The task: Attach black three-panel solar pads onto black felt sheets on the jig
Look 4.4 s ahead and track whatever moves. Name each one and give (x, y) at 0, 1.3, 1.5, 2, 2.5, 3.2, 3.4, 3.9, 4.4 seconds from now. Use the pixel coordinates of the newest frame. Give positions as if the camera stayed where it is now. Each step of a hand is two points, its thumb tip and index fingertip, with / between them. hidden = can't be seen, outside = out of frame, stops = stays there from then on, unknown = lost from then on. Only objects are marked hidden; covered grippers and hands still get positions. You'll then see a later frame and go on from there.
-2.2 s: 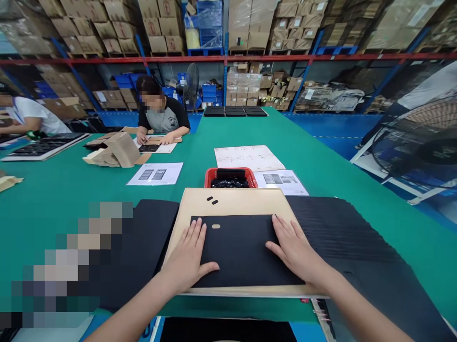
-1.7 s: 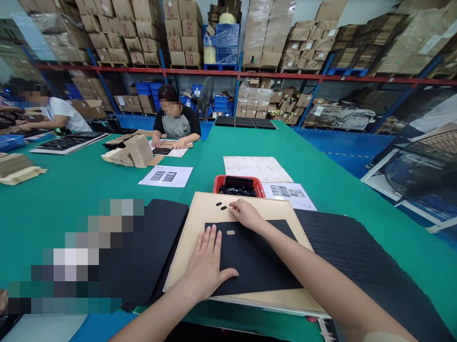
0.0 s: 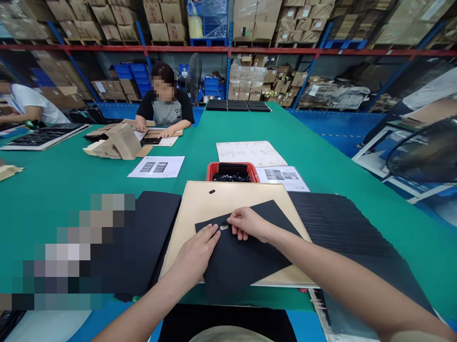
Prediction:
matte black felt sheet with oval slot: (243, 249) (243, 250) (243, 250) (243, 249) (242, 250) (246, 250) (245, 250) (243, 235) (245, 231)
small black oval insert: (225, 222) (226, 223) (226, 224) (226, 223) (228, 221) (236, 215) stops
left hand: (208, 249)/(221, 233) (205, 243)/(220, 233) (205, 241)/(220, 230) (205, 240)/(222, 228) (205, 239)/(222, 227) (207, 239)/(225, 225) (209, 239)/(227, 225) (216, 229)/(220, 215) (215, 267)/(218, 214)
right hand: (228, 219)/(231, 226) (227, 224)/(231, 230) (226, 223)/(231, 230) (225, 223)/(229, 230) (227, 221)/(229, 228) (237, 216)/(236, 221) (237, 221)/(233, 225) (235, 226)/(226, 216) (258, 288)/(256, 251)

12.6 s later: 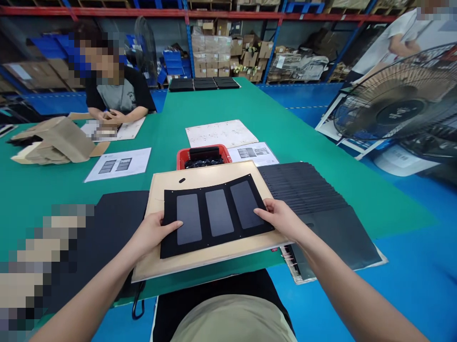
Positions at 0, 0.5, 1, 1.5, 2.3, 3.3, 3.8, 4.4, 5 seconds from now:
left hand: (185, 220)/(181, 217) (186, 220)/(179, 222) (178, 220)/(170, 220) (170, 226)/(170, 217) (159, 210)/(162, 211) (159, 216)/(168, 210) (162, 214)/(171, 210) (157, 216)/(172, 206) (174, 244)/(172, 205)
right hand: (254, 209)/(267, 215) (262, 208)/(266, 212) (263, 210)/(266, 214) (261, 212)/(266, 216) (243, 206)/(248, 203) (176, 210)/(164, 210) (172, 248)/(164, 231) (233, 204)/(236, 185) (261, 248)/(260, 219)

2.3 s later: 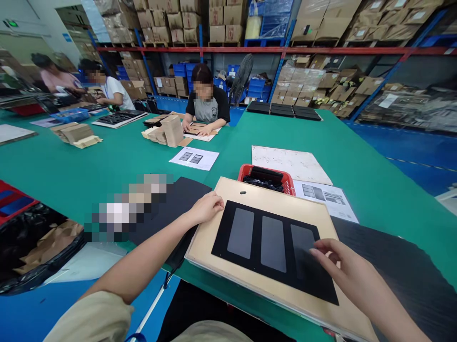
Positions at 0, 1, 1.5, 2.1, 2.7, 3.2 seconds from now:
left hand: (221, 207)/(222, 210) (221, 213)/(228, 212) (223, 212)/(228, 213) (218, 212)/(230, 210) (224, 244)/(230, 208) (232, 232)/(231, 209)
right hand: (312, 249)/(315, 249) (236, 216)/(224, 210) (224, 247)/(220, 228) (293, 240)/(301, 221) (320, 313)/(327, 277) (310, 240)/(309, 223)

